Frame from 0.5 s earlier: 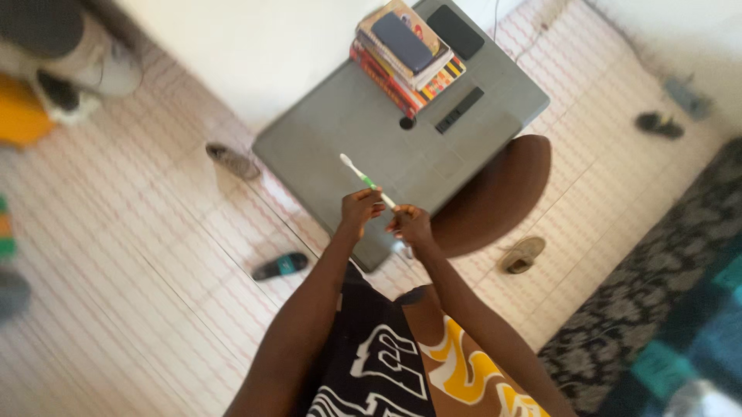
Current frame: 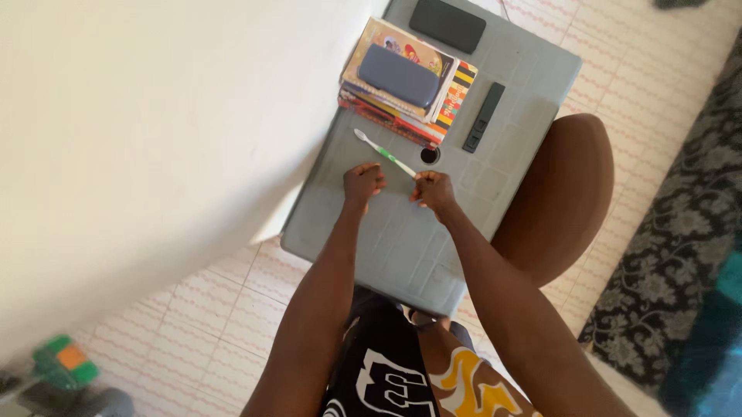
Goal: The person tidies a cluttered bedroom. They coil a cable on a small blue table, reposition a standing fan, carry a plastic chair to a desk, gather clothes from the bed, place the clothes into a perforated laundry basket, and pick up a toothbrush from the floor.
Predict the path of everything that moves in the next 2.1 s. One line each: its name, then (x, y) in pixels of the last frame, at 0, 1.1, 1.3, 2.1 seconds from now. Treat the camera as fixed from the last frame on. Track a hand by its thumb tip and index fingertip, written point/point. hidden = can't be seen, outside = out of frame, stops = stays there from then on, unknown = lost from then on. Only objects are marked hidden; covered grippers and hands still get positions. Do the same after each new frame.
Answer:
white and green toothbrush: (387, 155) (460, 159) (460, 159) hidden
left hand: (378, 168)/(379, 168) (395, 153)/(393, 161) (451, 212)/(443, 215) (550, 392)/(539, 386)
right hand: (418, 178)/(414, 179) (476, 281)/(466, 271) (474, 302)/(464, 294) (541, 385)/(531, 375)

